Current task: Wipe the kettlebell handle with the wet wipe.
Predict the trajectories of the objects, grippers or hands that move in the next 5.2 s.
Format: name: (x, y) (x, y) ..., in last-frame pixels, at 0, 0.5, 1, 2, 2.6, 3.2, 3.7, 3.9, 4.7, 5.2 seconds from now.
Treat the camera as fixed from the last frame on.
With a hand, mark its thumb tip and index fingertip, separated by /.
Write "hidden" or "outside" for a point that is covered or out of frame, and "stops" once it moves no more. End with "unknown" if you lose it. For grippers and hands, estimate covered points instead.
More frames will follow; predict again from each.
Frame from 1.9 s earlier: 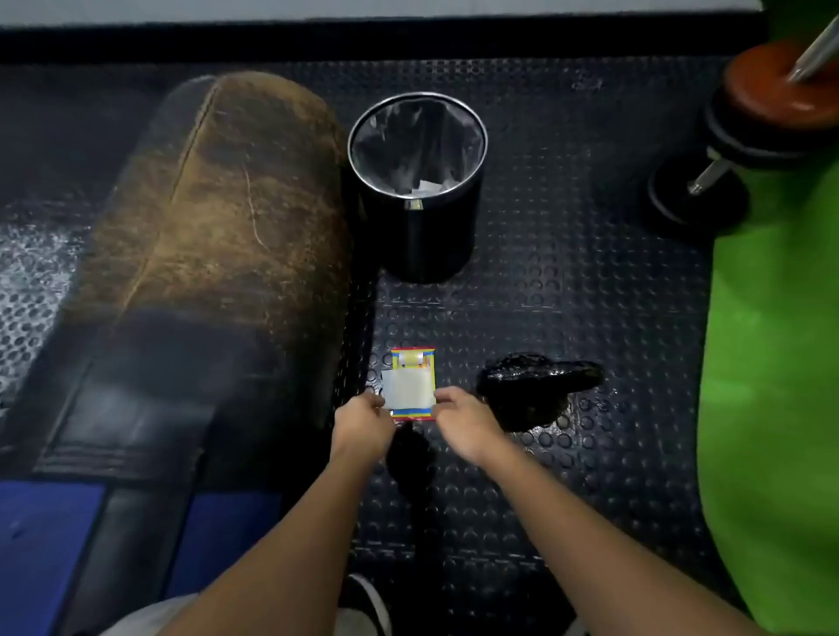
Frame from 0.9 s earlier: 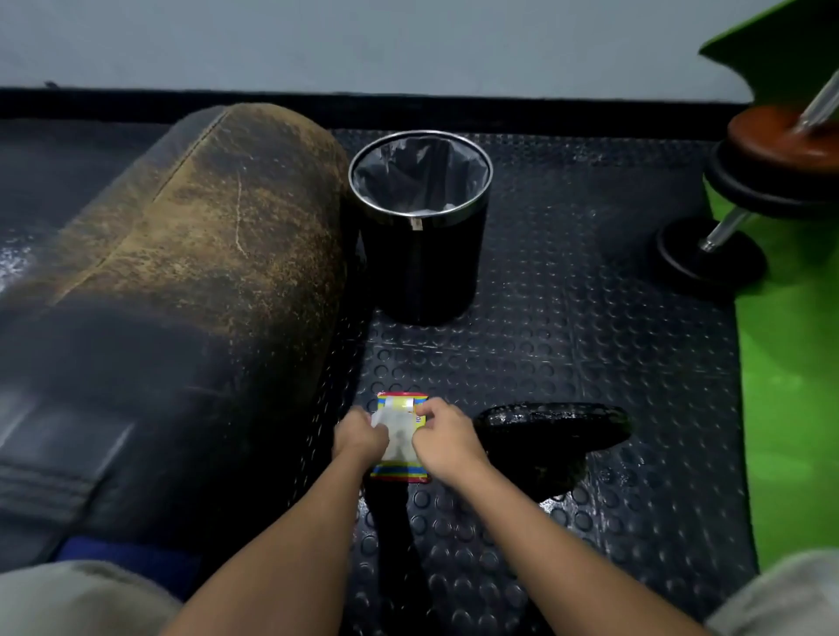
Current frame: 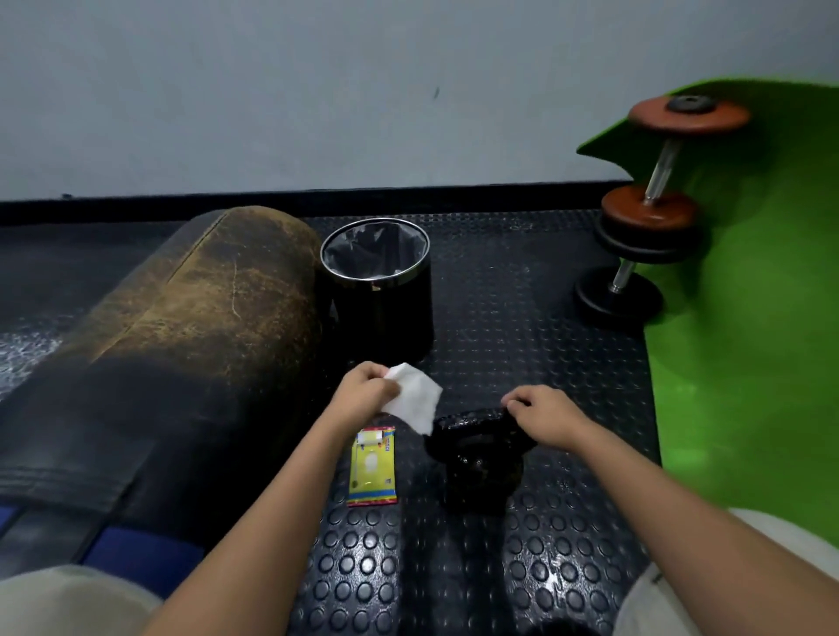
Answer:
white wet wipe: (412, 396) (486, 401) (476, 418) (521, 411) (529, 412) (534, 424) (522, 426) stops
left hand: (395, 389)/(394, 383) (467, 404)/(459, 397) (440, 417)/(452, 410) (442, 414)/(444, 413) (443, 416)/(440, 413) (441, 406)/(441, 404) (443, 415)/(444, 413) stops
right hand: (509, 402)/(501, 405) (508, 396)/(515, 408) (484, 405)/(474, 391) (538, 397)/(522, 409) (547, 412)/(529, 412) (553, 429)/(536, 421) (539, 425)/(514, 414) (546, 426)/(523, 429) (545, 423)/(527, 423) (536, 419)/(520, 424)

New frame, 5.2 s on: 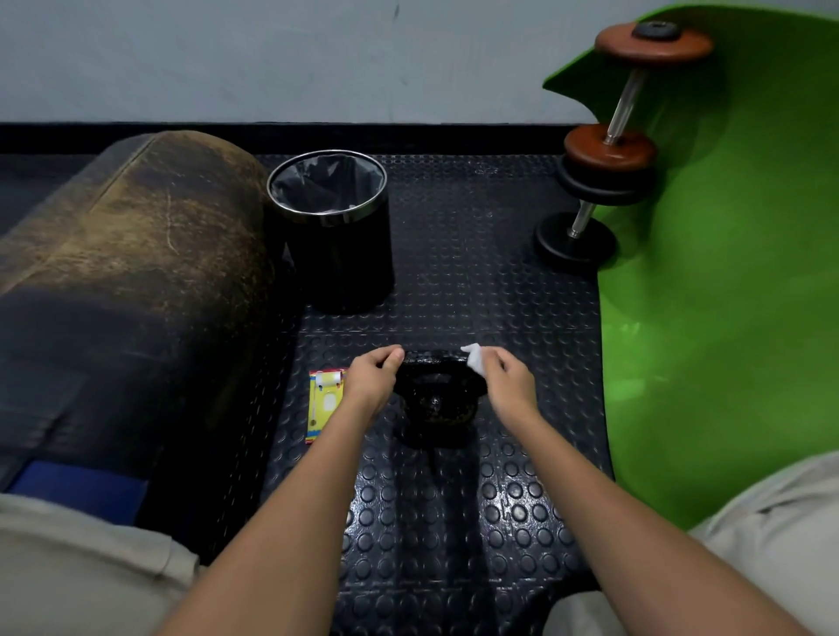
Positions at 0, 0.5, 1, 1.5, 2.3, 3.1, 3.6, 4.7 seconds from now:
white wet wipe: (475, 358) (477, 363) (469, 356) (463, 359) (491, 366) (469, 349) (475, 346) (485, 353)
right hand: (489, 350)/(474, 356) (496, 357)/(484, 349) (488, 348)/(470, 349) (478, 348)/(461, 350) (505, 360)/(487, 361) (488, 345)/(469, 343) (492, 344)/(475, 349) (499, 351)/(481, 357)

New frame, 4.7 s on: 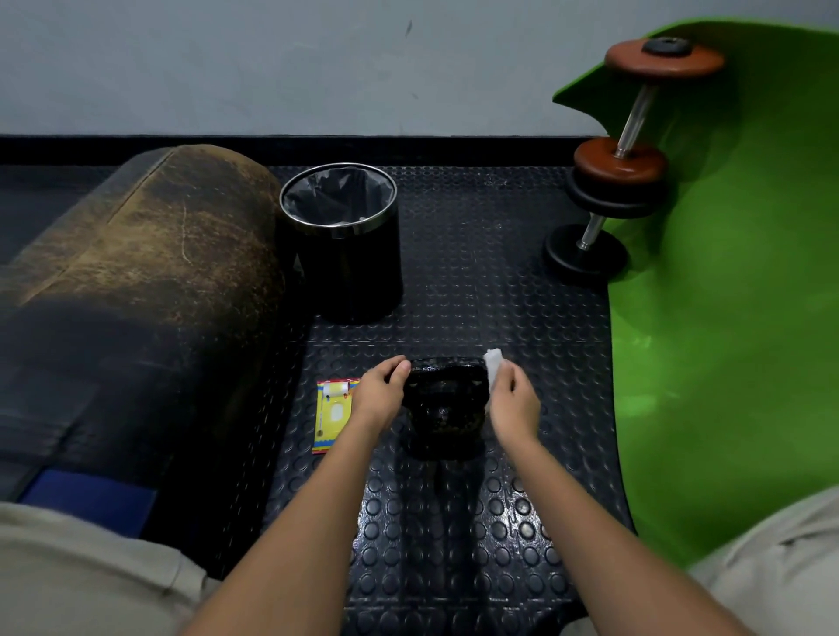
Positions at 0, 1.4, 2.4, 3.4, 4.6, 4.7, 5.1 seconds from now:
white wet wipe: (493, 367) (478, 369) (490, 366) (466, 367) (457, 365) (466, 368) (483, 352)
right hand: (507, 365)/(489, 371) (492, 372)/(495, 356) (503, 364)/(483, 352) (485, 357)/(472, 352) (474, 359)/(463, 354) (482, 361)/(472, 353) (497, 353)/(476, 362)

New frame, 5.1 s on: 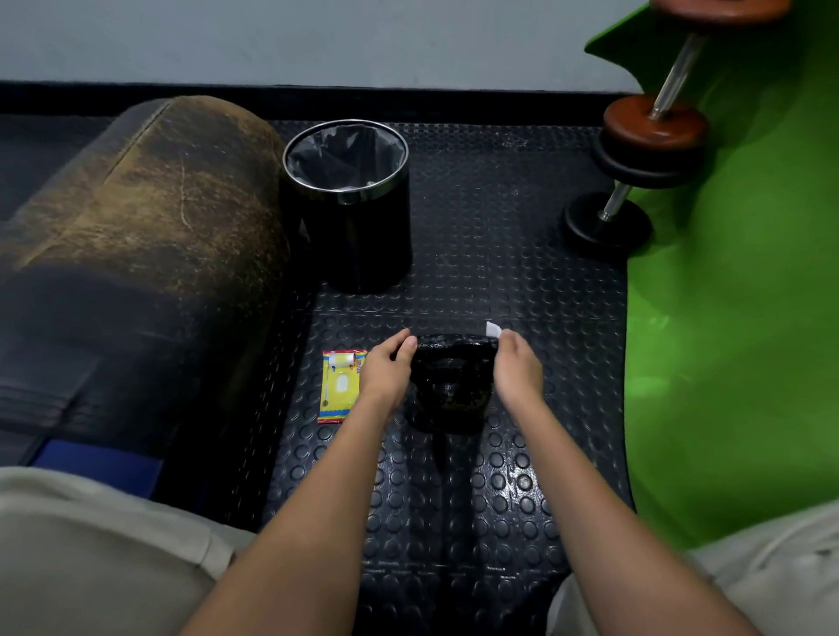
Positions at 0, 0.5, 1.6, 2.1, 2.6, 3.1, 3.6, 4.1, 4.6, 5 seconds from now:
white wet wipe: (493, 330) (502, 345) (470, 344) (507, 350) (511, 356) (481, 344) (488, 338) (506, 347) (502, 343) (494, 341)
right hand: (508, 333)/(485, 341) (521, 335)/(501, 338) (488, 342)/(481, 331) (516, 353)/(499, 342) (514, 351)/(489, 351) (497, 338)/(485, 333) (503, 337)/(484, 344) (517, 343)/(493, 351) (511, 346)/(493, 344) (506, 340)/(490, 338)

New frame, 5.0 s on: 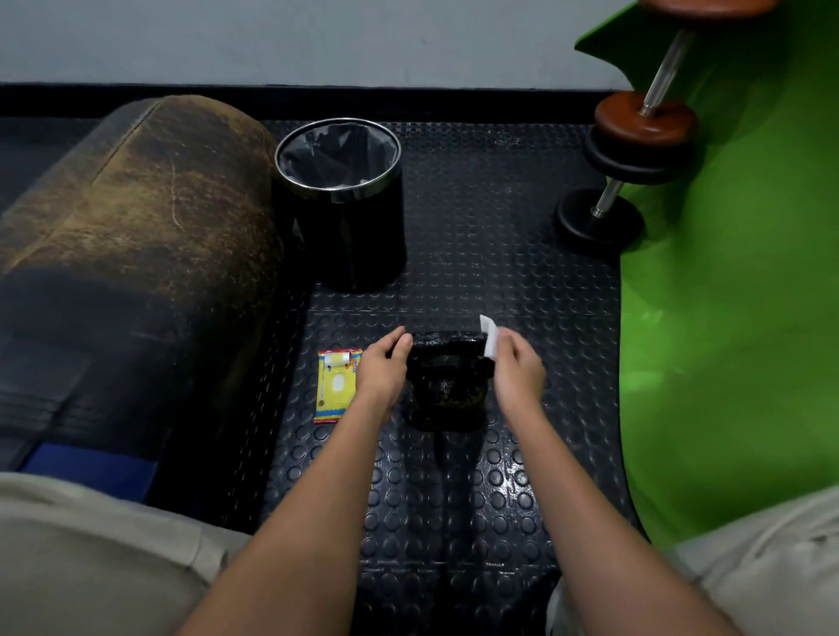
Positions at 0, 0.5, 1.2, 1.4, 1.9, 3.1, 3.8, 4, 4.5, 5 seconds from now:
white wet wipe: (489, 337) (496, 337) (496, 343) (495, 332) (502, 341) (500, 338) (506, 348) (494, 336) (478, 331) (492, 340)

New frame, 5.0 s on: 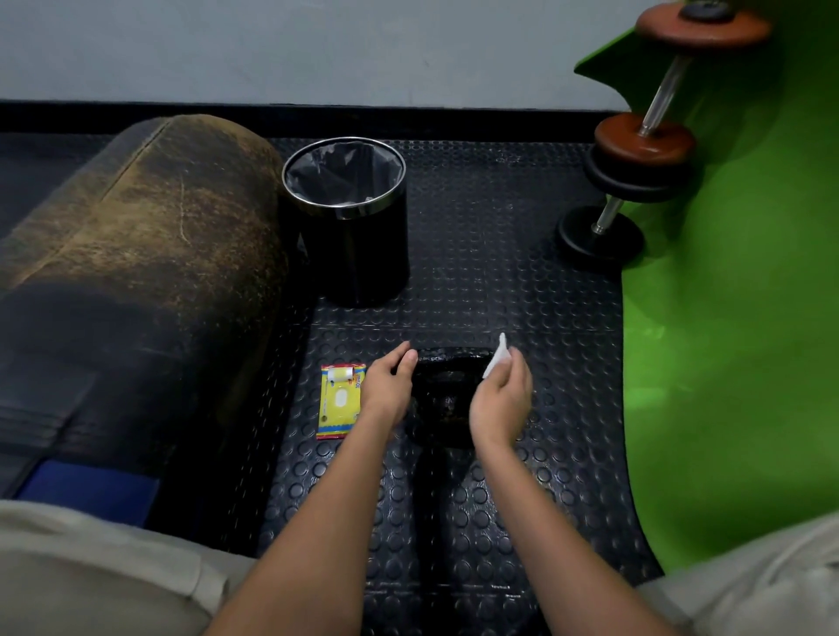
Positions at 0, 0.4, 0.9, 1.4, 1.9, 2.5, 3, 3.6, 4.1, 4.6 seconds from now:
white wet wipe: (497, 357) (479, 350) (504, 377) (500, 372) (497, 374) (504, 374) stops
right hand: (509, 361)/(506, 349) (495, 346)/(482, 346) (510, 371)/(503, 363) (529, 353)/(494, 373) (546, 354)/(485, 373) (546, 344)/(489, 366) (551, 355)/(494, 375) (542, 344)/(495, 367) stops

